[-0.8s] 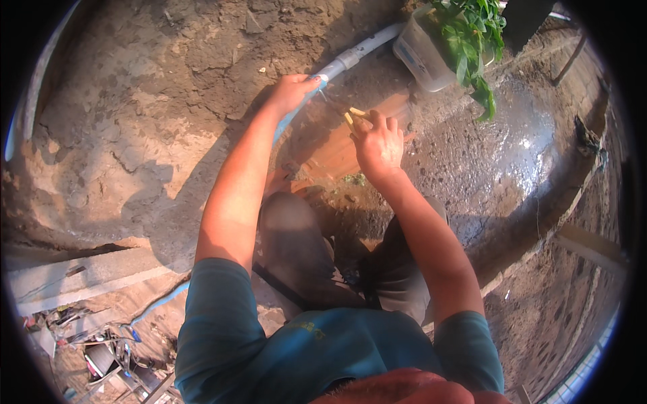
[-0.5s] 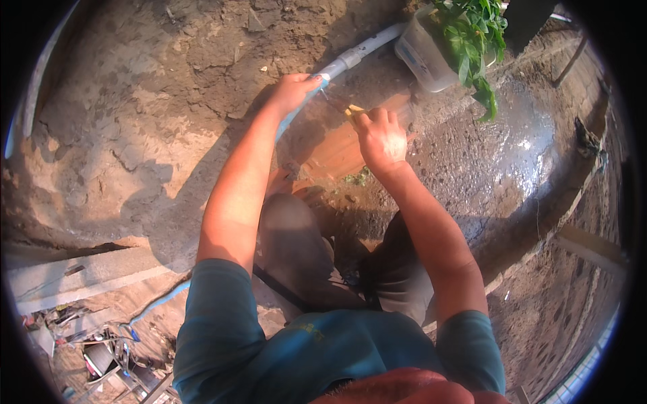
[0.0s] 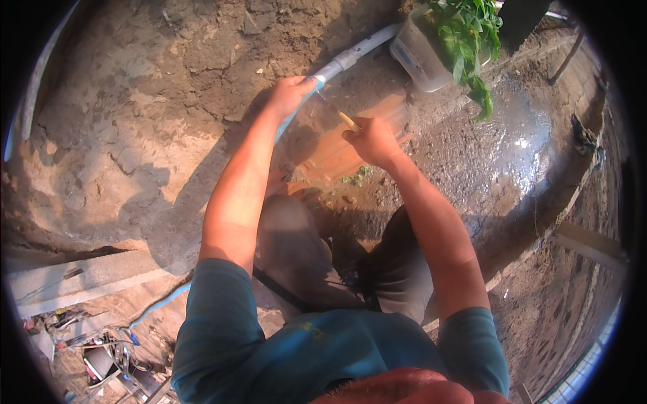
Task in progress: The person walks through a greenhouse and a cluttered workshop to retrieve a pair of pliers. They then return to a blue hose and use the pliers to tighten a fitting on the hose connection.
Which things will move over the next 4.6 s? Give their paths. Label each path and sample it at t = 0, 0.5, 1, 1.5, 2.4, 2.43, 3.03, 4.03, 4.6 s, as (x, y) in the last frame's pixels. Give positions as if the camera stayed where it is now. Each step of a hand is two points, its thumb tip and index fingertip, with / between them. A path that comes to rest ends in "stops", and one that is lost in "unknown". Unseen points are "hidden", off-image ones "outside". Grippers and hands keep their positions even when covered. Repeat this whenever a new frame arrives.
yellow-handled pliers: (344, 117) (327, 122) (350, 104) (343, 108) (352, 129) (359, 135) (498, 324) (184, 361) hidden
blue hose: (288, 119) (284, 122) (285, 121) (283, 123) (307, 96) (306, 96) (243, 230) stops
left hand: (316, 81)/(317, 83) (313, 80)/(318, 86) (316, 80)/(314, 89) (311, 80)/(313, 89) (314, 101)/(303, 85) (307, 109)/(297, 93) outside outside outside
right hand: (347, 134)/(353, 130) (332, 123)/(318, 134) (361, 122)/(355, 98) (356, 125)/(355, 108) (347, 138)/(343, 141) (354, 145)/(351, 149) (486, 337)/(488, 337) (196, 377)/(194, 364) unknown

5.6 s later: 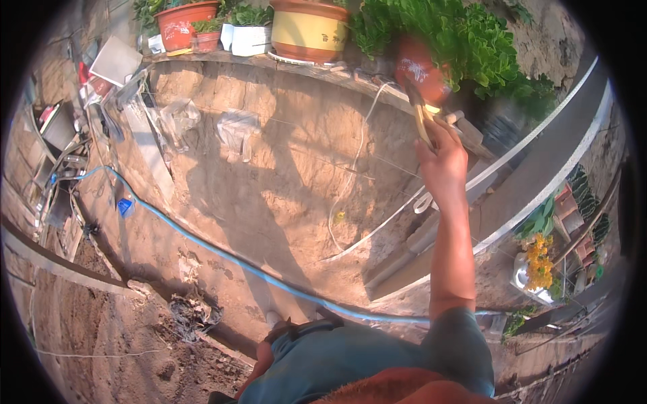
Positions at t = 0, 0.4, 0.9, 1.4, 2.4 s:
yellow-handled pliers: (422, 117) (419, 110) (417, 102) stops
left hand: (268, 342)/(268, 344) (257, 339)/(257, 342) (261, 337)/(261, 336) (278, 334)/(280, 333) (237, 361)/(239, 353)
right hand: (421, 136)/(428, 115) (401, 84)/(404, 82) (377, 121)/(382, 110) (299, 281)/(297, 275) (299, 303)/(299, 300)

